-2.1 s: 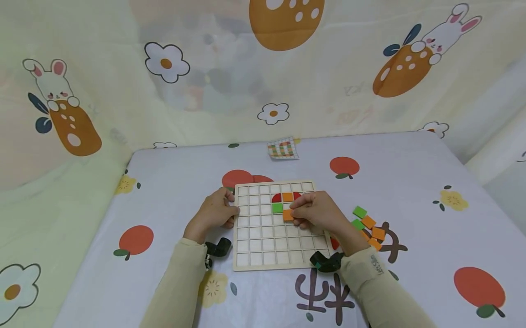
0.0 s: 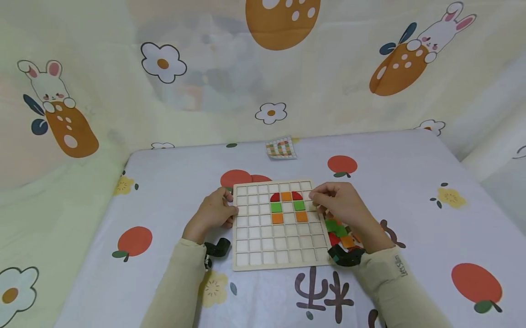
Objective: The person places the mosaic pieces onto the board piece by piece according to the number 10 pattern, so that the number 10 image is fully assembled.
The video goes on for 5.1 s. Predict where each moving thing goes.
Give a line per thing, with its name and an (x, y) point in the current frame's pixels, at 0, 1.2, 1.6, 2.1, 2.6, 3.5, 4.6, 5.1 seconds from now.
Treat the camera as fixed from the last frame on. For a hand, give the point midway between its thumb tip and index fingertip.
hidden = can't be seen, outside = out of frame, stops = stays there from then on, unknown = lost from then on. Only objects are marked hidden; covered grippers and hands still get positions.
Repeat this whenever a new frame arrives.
green square tile: (331, 225) (330, 225) (327, 221) (315, 223) (307, 225) (304, 228) stops
right hand: (317, 196) (335, 220) (334, 215) (322, 216) (315, 218) (314, 220) (363, 205) (362, 209)

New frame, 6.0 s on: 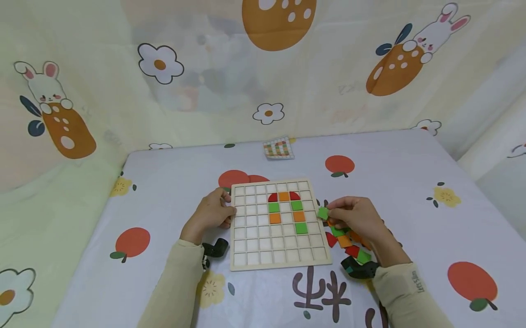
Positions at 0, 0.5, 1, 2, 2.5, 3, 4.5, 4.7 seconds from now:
green square tile: (323, 213) (299, 221) (282, 223) (277, 229) stops
right hand: (333, 208) (308, 214) (292, 218) (288, 222) (287, 223) (287, 221) (334, 218) (333, 218)

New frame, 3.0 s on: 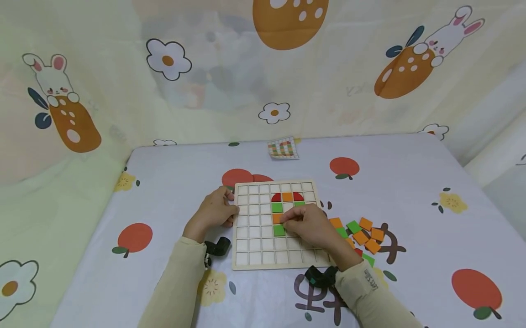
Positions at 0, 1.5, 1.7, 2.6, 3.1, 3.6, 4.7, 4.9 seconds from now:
orange square tile: (335, 222) (332, 222) (332, 222) (321, 226) (305, 236) (297, 241) stops
right hand: (290, 222) (337, 220) (337, 220) (329, 220) (314, 231) (306, 236) (304, 235) (307, 231)

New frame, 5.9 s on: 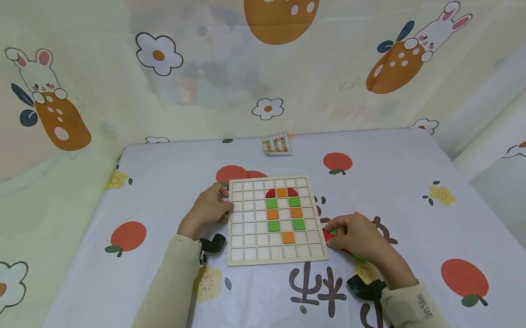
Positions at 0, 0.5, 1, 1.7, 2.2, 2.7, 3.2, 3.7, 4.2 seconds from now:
red quarter-circle tile: (328, 235) (333, 241) (336, 243) (324, 236) (321, 237) (302, 236) (284, 235) (277, 235) (276, 237)
right hand: (332, 236) (338, 242) (344, 246) (330, 233) (326, 230) (308, 229) (291, 228) (286, 230) (284, 229)

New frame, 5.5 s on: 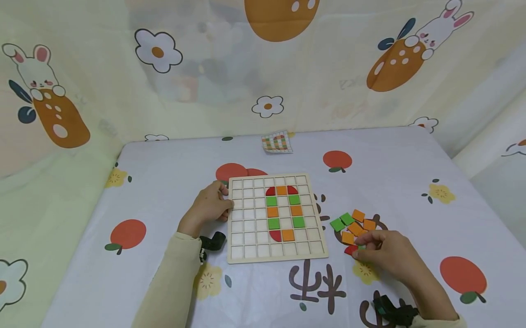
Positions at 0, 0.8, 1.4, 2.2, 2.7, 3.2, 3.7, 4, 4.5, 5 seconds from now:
red quarter-circle tile: (351, 250) (342, 255) (338, 249) (326, 240) (310, 234) (304, 234) (300, 233) stops
right hand: (359, 247) (350, 252) (340, 244) (328, 233) (317, 227) (313, 227) (310, 225) (309, 225) (310, 225) (352, 207)

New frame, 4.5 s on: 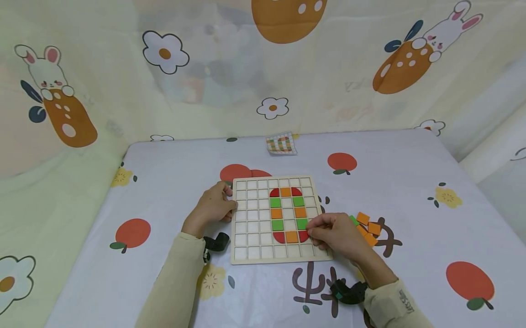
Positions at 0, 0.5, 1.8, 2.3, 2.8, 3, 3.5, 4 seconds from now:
orange square tile: (363, 218) hidden (356, 212) (321, 198) (287, 191) (276, 189) (255, 188) (247, 190)
right hand: (314, 227) (357, 209) (361, 209) (328, 195) (297, 187) (286, 185) (265, 184) (257, 186)

